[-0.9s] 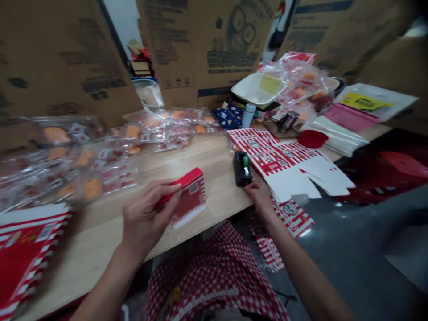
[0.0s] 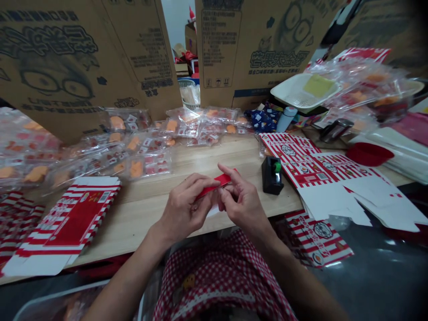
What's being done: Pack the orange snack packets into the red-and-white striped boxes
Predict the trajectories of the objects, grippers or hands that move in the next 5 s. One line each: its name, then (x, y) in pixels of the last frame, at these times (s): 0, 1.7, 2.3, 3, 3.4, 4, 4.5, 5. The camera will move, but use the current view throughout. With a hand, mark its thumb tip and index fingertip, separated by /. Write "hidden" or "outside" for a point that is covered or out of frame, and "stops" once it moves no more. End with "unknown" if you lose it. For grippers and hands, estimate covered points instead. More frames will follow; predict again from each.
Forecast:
red-and-white striped box: (214, 191) hidden (174, 191) (168, 203) (175, 207) (189, 239) (203, 258) (206, 264)
clear packet with orange snack: (199, 140) (199, 144) (231, 153) (233, 183) (237, 194) (232, 180) (242, 194) (236, 204)
clear packet with orange snack: hidden hidden (199, 140) (202, 158) (197, 168) stops
right hand: (218, 191)/(218, 165) (203, 148)/(202, 146) (252, 156)/(251, 152) (244, 173)/(236, 161) (228, 190)/(225, 171) (236, 168)/(229, 162) (227, 174)/(214, 179) (218, 190)/(209, 198)

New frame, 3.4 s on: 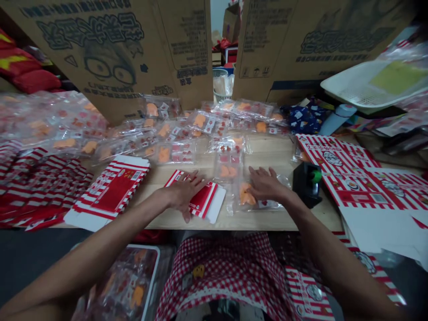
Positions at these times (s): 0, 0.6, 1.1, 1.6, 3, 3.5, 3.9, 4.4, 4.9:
red-and-white striped box: (195, 195) (205, 229) (221, 255) (224, 261) (209, 262) (203, 260) (207, 257) (204, 215) (207, 185)
clear packet with orange snack: (259, 195) (259, 180) (273, 198) (264, 208) (212, 209) hidden hidden hidden hidden
left hand: (190, 220)/(208, 181) (217, 211)/(204, 196) (216, 211)/(220, 220) (222, 207)/(223, 216) (192, 205)/(201, 209) (199, 216)/(199, 212) (198, 211)/(192, 205) (179, 190)/(184, 191) (182, 179)/(184, 170)
right hand: (250, 189)/(250, 168) (267, 168)/(258, 160) (257, 173)/(242, 175) (245, 188)/(233, 195) (219, 207)/(213, 214) (228, 208)/(223, 199) (229, 223)/(219, 220) (233, 190)/(239, 176) (233, 177)/(226, 163)

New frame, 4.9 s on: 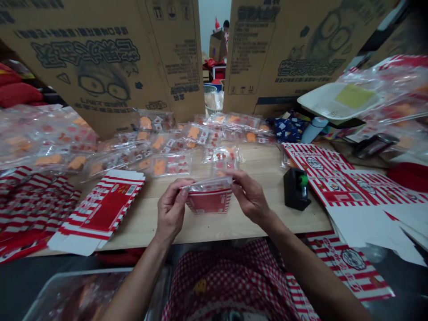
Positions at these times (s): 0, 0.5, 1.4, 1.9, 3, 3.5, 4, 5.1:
red-and-white striped box: (209, 195) (204, 196) (204, 199) (203, 199) (211, 201) (205, 201) (203, 204) (210, 206)
left hand: (184, 191)/(186, 183) (195, 191)/(184, 178) (200, 194)/(186, 184) (203, 196)/(189, 184) (200, 194)/(210, 180) (184, 190)/(186, 182) (187, 195)/(194, 192) (203, 208)/(201, 203)
right hand: (232, 186)/(225, 173) (225, 193)/(214, 180) (223, 197)/(209, 172) (221, 199)/(203, 186) (223, 187)/(206, 174) (219, 187)/(213, 189) (223, 191)/(220, 192) (230, 202)/(227, 203)

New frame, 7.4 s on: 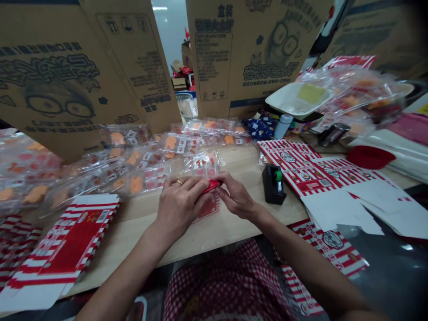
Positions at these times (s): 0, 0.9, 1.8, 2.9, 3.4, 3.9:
red-and-white striped box: (208, 197) (193, 206) (212, 220) (222, 200) (225, 201) (221, 204)
left hand: (211, 192)/(209, 185) (181, 204)/(175, 198) (197, 204)/(204, 191) (216, 199)/(218, 193) (216, 198)/(219, 192) (214, 203)/(217, 202)
right hand: (218, 188)/(212, 180) (212, 199)/(208, 181) (224, 197)/(216, 189) (280, 188)/(281, 189) (289, 206)/(293, 212) (290, 217)/(293, 222)

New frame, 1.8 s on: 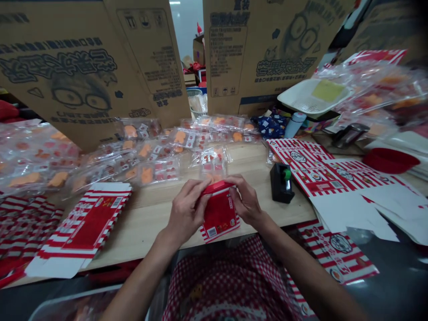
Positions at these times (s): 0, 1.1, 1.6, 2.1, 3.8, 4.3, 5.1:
red-and-white striped box: (219, 210) (229, 192) (232, 193) (229, 196) (171, 192) outside outside
red-and-white striped box: (86, 226) (86, 226) (86, 226) (86, 226) (86, 226) (86, 226) (51, 238)
left hand: (205, 195)/(213, 182) (224, 191)/(226, 185) (224, 190)/(227, 184) (222, 194)/(224, 193) (138, 174)/(137, 157) unknown
right hand: (231, 189)/(224, 181) (287, 186)/(288, 187) (295, 204)/(299, 210) (296, 214)/(299, 219) unknown

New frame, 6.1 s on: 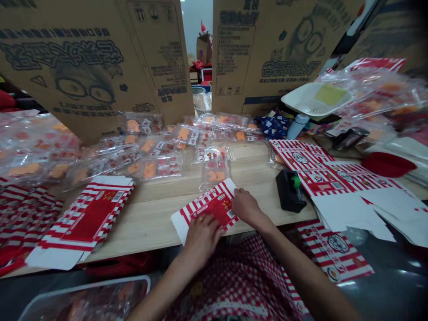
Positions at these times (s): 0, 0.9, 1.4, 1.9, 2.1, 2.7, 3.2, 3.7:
red-and-white striped box: (209, 210) (218, 215) (214, 196) (228, 201) (225, 198) (211, 217) (215, 249) (213, 254)
left hand: (220, 230)/(219, 221) (223, 227)/(202, 197) (203, 203)/(205, 207) (213, 213)/(216, 224) (214, 213)/(217, 216) (190, 193)/(190, 182) (198, 207)/(198, 213) (197, 216)/(198, 213)
right hand: (234, 200)/(234, 194) (224, 196)/(225, 201) (241, 165)/(237, 164) unknown

